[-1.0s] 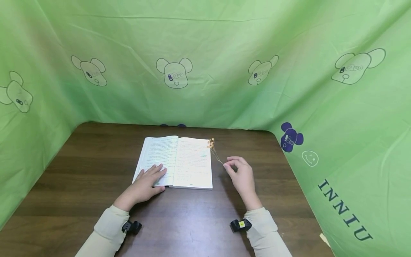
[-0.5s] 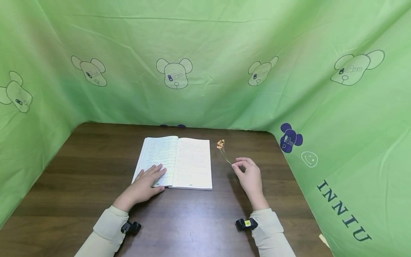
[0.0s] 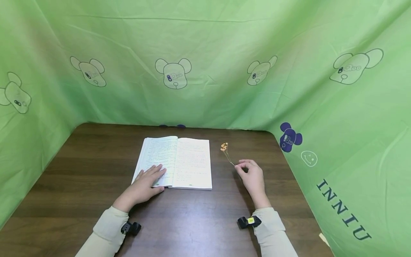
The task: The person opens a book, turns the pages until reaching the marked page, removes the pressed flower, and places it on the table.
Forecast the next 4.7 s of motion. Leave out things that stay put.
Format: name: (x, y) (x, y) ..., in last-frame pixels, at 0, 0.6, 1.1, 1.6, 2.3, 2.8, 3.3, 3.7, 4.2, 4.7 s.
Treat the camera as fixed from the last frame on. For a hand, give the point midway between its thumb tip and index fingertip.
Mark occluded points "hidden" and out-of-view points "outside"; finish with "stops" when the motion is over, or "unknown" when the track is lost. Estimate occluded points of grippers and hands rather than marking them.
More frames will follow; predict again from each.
right hand: (247, 166) (246, 170) (245, 172) (245, 171) (239, 163) (222, 163) (212, 169) (209, 174) (212, 178) (212, 178)

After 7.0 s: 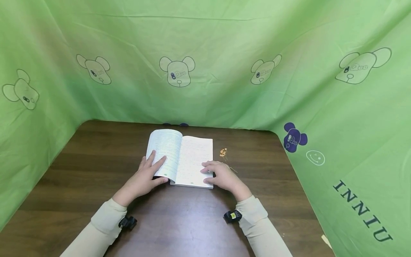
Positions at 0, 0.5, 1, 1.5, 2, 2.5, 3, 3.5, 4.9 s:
book with colorful illustrated cover: (179, 160) (180, 159) (183, 157) (184, 157) (186, 157) (188, 157) (189, 157) stops
left hand: (177, 168) (184, 163) (187, 160) (188, 158) (190, 156) (193, 153) (193, 151) (195, 147) (209, 169)
right hand: (214, 176) (214, 176) (214, 176) (214, 175) (214, 165) (213, 160) (213, 150) (217, 141) (217, 140)

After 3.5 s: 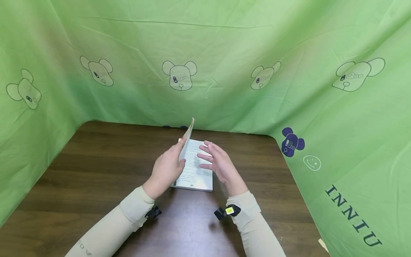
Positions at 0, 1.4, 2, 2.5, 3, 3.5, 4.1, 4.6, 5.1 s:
left hand: (196, 149) (209, 171) (206, 175) (207, 178) (208, 180) unknown
right hand: (217, 143) (217, 142) (219, 151) (222, 155) (224, 159) stops

